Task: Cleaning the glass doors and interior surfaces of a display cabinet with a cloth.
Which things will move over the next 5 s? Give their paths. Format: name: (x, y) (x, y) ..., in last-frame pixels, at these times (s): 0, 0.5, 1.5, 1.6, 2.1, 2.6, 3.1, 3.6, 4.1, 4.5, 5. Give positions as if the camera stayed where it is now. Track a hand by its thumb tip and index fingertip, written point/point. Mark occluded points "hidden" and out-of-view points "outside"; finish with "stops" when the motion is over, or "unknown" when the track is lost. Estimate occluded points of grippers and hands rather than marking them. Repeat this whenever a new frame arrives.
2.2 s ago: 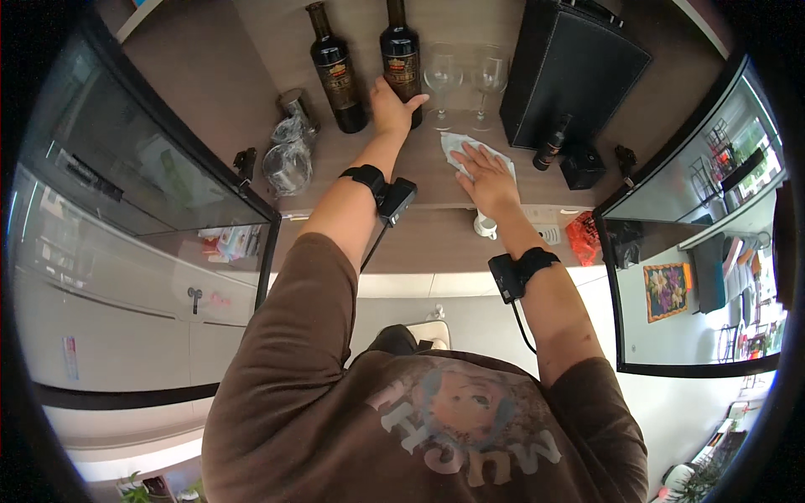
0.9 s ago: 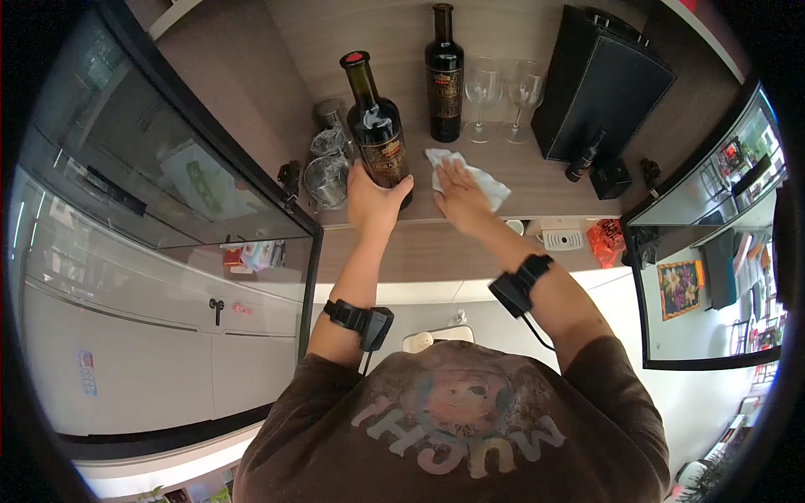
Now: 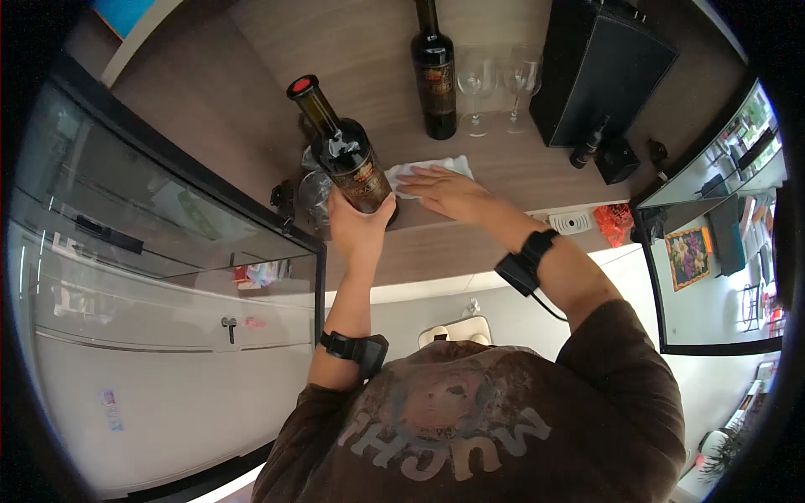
white cleaning cloth: (428, 172) (365, 74) (319, 12) (333, 95) (317, 22) (318, 88) (328, 92) outside (373, 98) (478, 159) (529, 153)
tall dark wine bottle: (348, 158) (356, 154) (364, 152) (363, 153) (365, 151) (367, 153) (371, 147) (365, 152) (357, 148) (364, 132) (382, 87)
left hand: (393, 195)/(353, 180) (395, 198)/(354, 181) (400, 201)/(356, 180) (398, 200)/(353, 180) (398, 200)/(356, 182) (401, 202)/(352, 184) (405, 199)/(356, 177) (401, 199)/(352, 178) (395, 197)/(344, 181) (404, 178)/(355, 163) (411, 125)/(382, 116)
right hand: (426, 198)/(408, 186) (374, 52)/(364, 43) (333, 6)/outside (347, 78)/(341, 75) (336, 52)/(310, 37) (345, 111)/(312, 100) (361, 105)/(329, 96) (325, 16)/outside (384, 123)/(367, 107) (489, 185)/(479, 164) (539, 175)/(532, 156)

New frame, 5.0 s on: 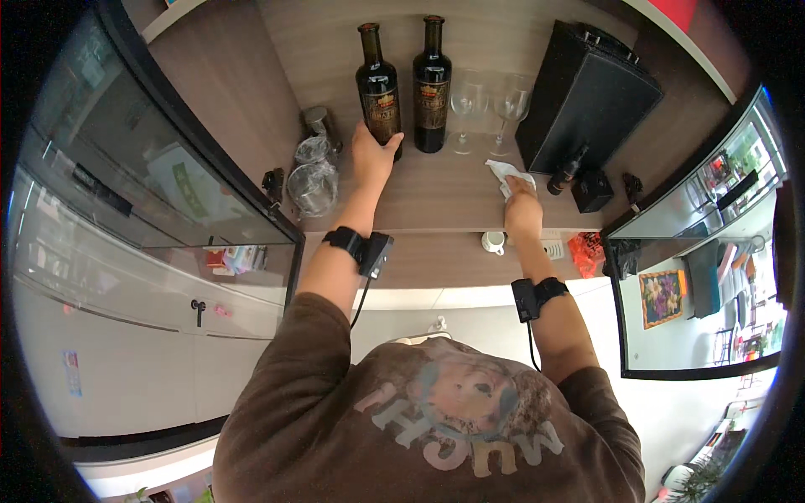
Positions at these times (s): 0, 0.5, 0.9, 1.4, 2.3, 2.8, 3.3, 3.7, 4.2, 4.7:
white cleaning cloth: (508, 175) (507, 174) (510, 173) (508, 172) (509, 174) (512, 176) (509, 174) (504, 186) (366, 146) outside
clear glass pitcher and cup set: (313, 177) (313, 177) (313, 177) (320, 162) (462, 156) (449, 160) stops
stainless steel canister: (320, 124) (320, 124) (320, 124) (320, 124) (320, 124) (323, 125) (336, 142) (338, 186) (335, 179) (340, 176)
left hand: (400, 134)/(375, 123) (404, 124)/(369, 112) (370, 149)/(349, 125) (340, 165)/(332, 163) (465, 179)/(462, 147) (347, 130)/(310, 127) (352, 138)/(332, 139) (356, 184)/(336, 183) (353, 178)/(325, 178) (358, 180)/(330, 180)
right hand: (515, 196)/(511, 178) (513, 195)/(510, 177) (517, 195)/(513, 176) (515, 194)/(512, 175) (516, 194)/(513, 176) (518, 195)/(515, 178) (517, 194)/(513, 177) (513, 200)/(515, 186) (365, 147)/(367, 129) (303, 12)/outside

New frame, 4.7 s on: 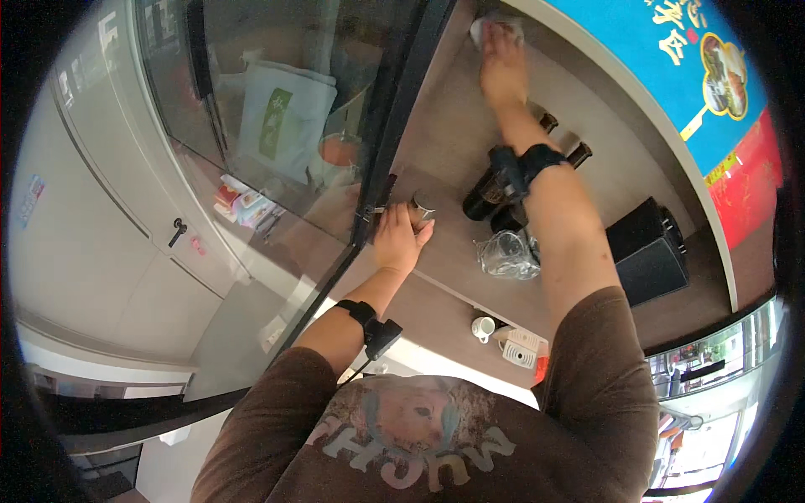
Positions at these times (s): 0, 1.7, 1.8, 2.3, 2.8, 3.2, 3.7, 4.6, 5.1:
white cleaning cloth: (493, 28) (428, 179) (444, 178) (394, 194) (386, 233) (469, 179) (438, 11) (430, 38) (382, 182)
stainless steel canister: (419, 211) (411, 209) (425, 210) (391, 269) (399, 267) (423, 225) (426, 226) (432, 227) (435, 226)
left hand: (432, 224)/(406, 208) (422, 223)/(394, 210) (429, 224)/(402, 210) (408, 280)/(387, 262) (408, 282)/(390, 266) (433, 237)/(411, 218) (425, 242)/(409, 217) (440, 244)/(422, 219) (436, 236)/(414, 230)
right hand: (487, 56)/(486, 32) (422, 201)/(429, 192) (433, 198)/(440, 187) (397, 216)/(389, 193) (403, 269)/(388, 252) (473, 185)/(476, 169) (424, 29)/(444, 3) (425, 60)/(431, 34) (377, 191)/(385, 176)

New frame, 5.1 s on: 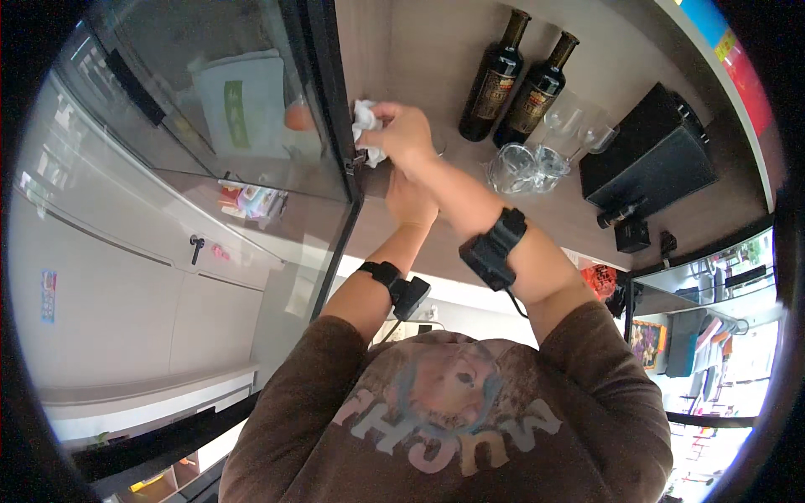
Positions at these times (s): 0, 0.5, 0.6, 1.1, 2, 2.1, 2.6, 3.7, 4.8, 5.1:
white cleaning cloth: (366, 128) (377, 133) (359, 140) (449, 109) (524, 169) (511, 167) (461, 138) (438, 133) (528, 197) (557, 209)
clear glass pitcher and cup set: (526, 169) (526, 169) (526, 169) (526, 169) (499, 159) (486, 155) (431, 128) (400, 113) stops
stainless steel canister: (431, 157) (434, 155) (421, 154) (427, 155) (413, 159) (412, 163) (406, 166) (380, 151) stops
left hand: (442, 167)/(418, 167) (450, 162)/(426, 148) (439, 165)/(419, 155) (442, 164)/(409, 153) (428, 173)/(400, 151) (426, 175)/(398, 155) (420, 186)/(388, 167) (402, 188)/(399, 176) (584, 224)/(591, 205) (611, 224)/(604, 194)
right hand: (362, 140)/(368, 122) (369, 128)/(377, 138) (357, 136)/(367, 148) (455, 113)/(465, 96) (488, 186)/(537, 155) (474, 186)/(522, 153) (423, 164)/(469, 127) (442, 161)/(431, 141) (533, 242)/(538, 223) (555, 252)/(554, 232)

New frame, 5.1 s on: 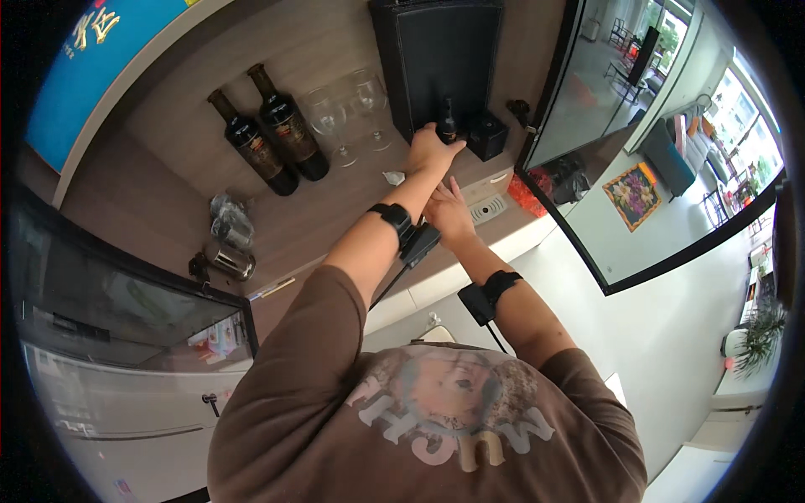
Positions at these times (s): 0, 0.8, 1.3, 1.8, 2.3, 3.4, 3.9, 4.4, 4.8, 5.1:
white cleaning cloth: (395, 179) (400, 184) (401, 185) (398, 185) (458, 170) (348, 220) (373, 186) stops
miniature dark bottle: (447, 124) (247, 200) (236, 189) (228, 192) stops
small black box: (487, 136) (487, 136) (487, 136) (487, 136) (487, 136) (330, 190) (266, 205) (261, 207) (252, 206) (252, 202)
left hand: (455, 143)/(429, 125) (271, 203)/(257, 208) (272, 198)/(254, 194) (270, 202)/(249, 190) (304, 225)/(284, 208) (292, 221)/(281, 218) (301, 216)/(286, 211) (305, 220)/(285, 202) (288, 218)/(257, 215) (273, 206)/(239, 212)
right hand: (426, 213)/(411, 199) (420, 200)/(409, 187) (423, 201)/(411, 188) (420, 202)/(408, 188) (473, 191)/(462, 178) (341, 209)/(370, 184) (380, 182)/(380, 175) stops

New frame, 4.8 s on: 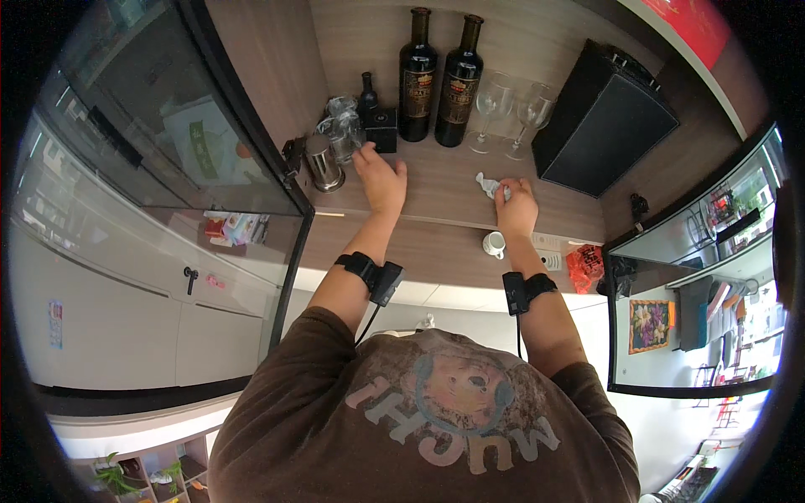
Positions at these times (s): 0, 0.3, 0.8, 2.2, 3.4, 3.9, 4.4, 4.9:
white cleaning cloth: (491, 186) (490, 186) (490, 184) hidden hidden (368, 213) (420, 223) (432, 241)
left hand: (402, 162)/(376, 141) (396, 142)/(361, 127) (393, 139)/(358, 121) (390, 173)/(387, 166) (360, 271)/(365, 273) (353, 241)/(354, 235) (395, 209)/(394, 211) (444, 223)/(441, 217)
right hand: (501, 189)/(503, 186) (503, 189)/(505, 185) (503, 189)/(505, 183) (456, 235)/(447, 207) (347, 218)/(336, 193) (382, 218)/(363, 187) (441, 222)/(434, 218) (437, 248)/(439, 214)

